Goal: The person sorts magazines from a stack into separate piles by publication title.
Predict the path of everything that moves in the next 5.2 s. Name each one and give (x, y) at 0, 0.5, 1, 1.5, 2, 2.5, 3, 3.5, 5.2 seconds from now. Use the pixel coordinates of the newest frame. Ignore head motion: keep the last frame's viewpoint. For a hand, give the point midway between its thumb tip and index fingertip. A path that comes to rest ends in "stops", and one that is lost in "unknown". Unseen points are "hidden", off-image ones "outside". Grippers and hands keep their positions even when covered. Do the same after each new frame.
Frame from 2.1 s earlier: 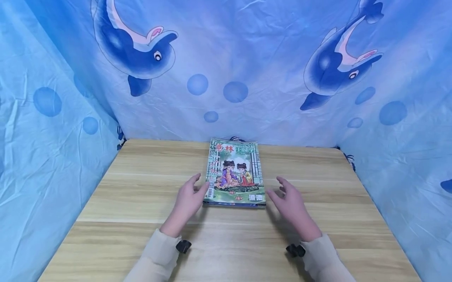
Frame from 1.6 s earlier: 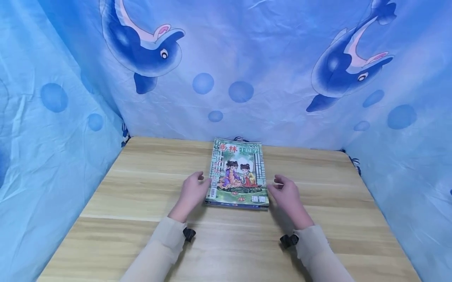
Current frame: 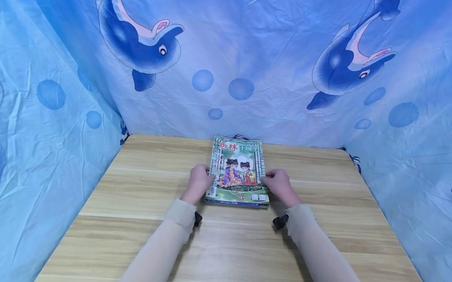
green magazine with two cartoon girls: (238, 170) (241, 170) (242, 169) (243, 170) (243, 169) (250, 168) (266, 168) (287, 167) (323, 176)
left hand: (208, 174) (213, 173) (213, 173) (216, 174) (214, 171) (221, 169) (238, 167) (260, 166) (298, 178)
right hand: (259, 178) (261, 178) (261, 178) (261, 174) (261, 174) (269, 172) (286, 171) (307, 168) (343, 177)

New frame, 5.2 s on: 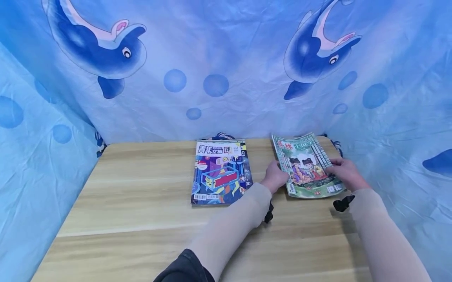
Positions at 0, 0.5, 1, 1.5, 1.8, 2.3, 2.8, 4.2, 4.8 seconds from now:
left hand: (281, 171) (279, 174) (279, 178) (277, 180) (274, 173) (256, 155) (236, 155) (183, 174) (182, 176)

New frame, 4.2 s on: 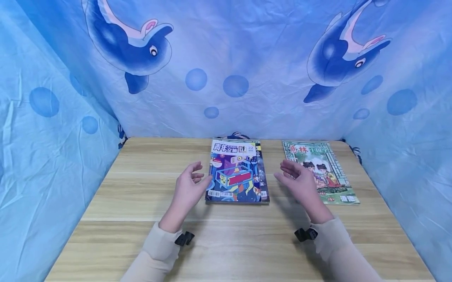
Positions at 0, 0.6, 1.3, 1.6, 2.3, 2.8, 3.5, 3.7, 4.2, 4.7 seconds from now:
right hand: (276, 167) (271, 171) (265, 177) (262, 175) (257, 173) stops

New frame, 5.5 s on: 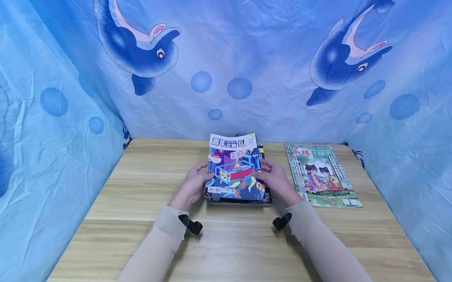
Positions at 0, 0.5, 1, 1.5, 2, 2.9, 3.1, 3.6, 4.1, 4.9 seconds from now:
colorful purple magazine with white header: (234, 168) (220, 168) (201, 168) (183, 166) (173, 163) stops
left hand: (207, 169) (192, 171) (172, 172) (154, 168) (146, 166) (145, 170) (143, 170) (158, 163) (187, 161) (203, 168)
right hand: (252, 167) (238, 167) (220, 166) (200, 164) (190, 164) (188, 167) (187, 169) (192, 165) (214, 158) (257, 164)

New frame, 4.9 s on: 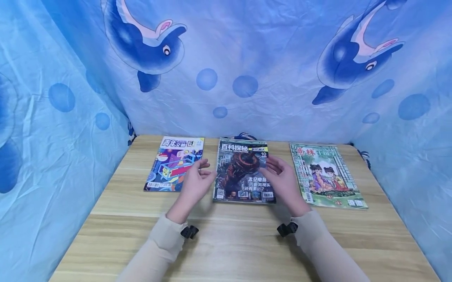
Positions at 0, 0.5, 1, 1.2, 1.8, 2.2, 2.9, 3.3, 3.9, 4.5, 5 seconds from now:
left hand: (207, 166) (208, 168) (207, 169) (206, 169) (208, 165) (211, 158) (217, 152) (216, 151) (214, 150) (219, 150) (221, 154)
right hand: (261, 162) (274, 165) (278, 168) (277, 169) (273, 173) (272, 175) (274, 180) (273, 183) (269, 185) stops

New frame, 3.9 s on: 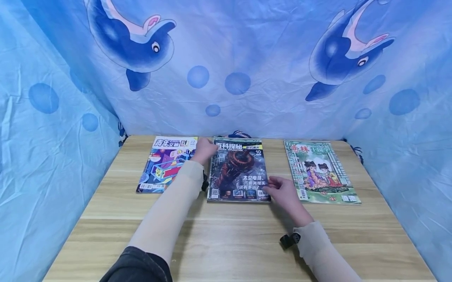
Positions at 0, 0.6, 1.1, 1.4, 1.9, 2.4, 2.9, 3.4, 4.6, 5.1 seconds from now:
dark science magazine: (238, 169) (240, 169) (241, 168) (240, 168) (241, 168) (244, 169) (240, 170) (229, 174) (190, 204) (175, 221)
left hand: (208, 149) (212, 149) (215, 153) (215, 152) (215, 151) (216, 152) (213, 153) (201, 157) (161, 182) (146, 199)
right hand: (264, 184) (264, 184) (264, 185) (264, 184) (265, 184) (266, 184) (262, 186) (252, 191) (214, 224) (201, 238)

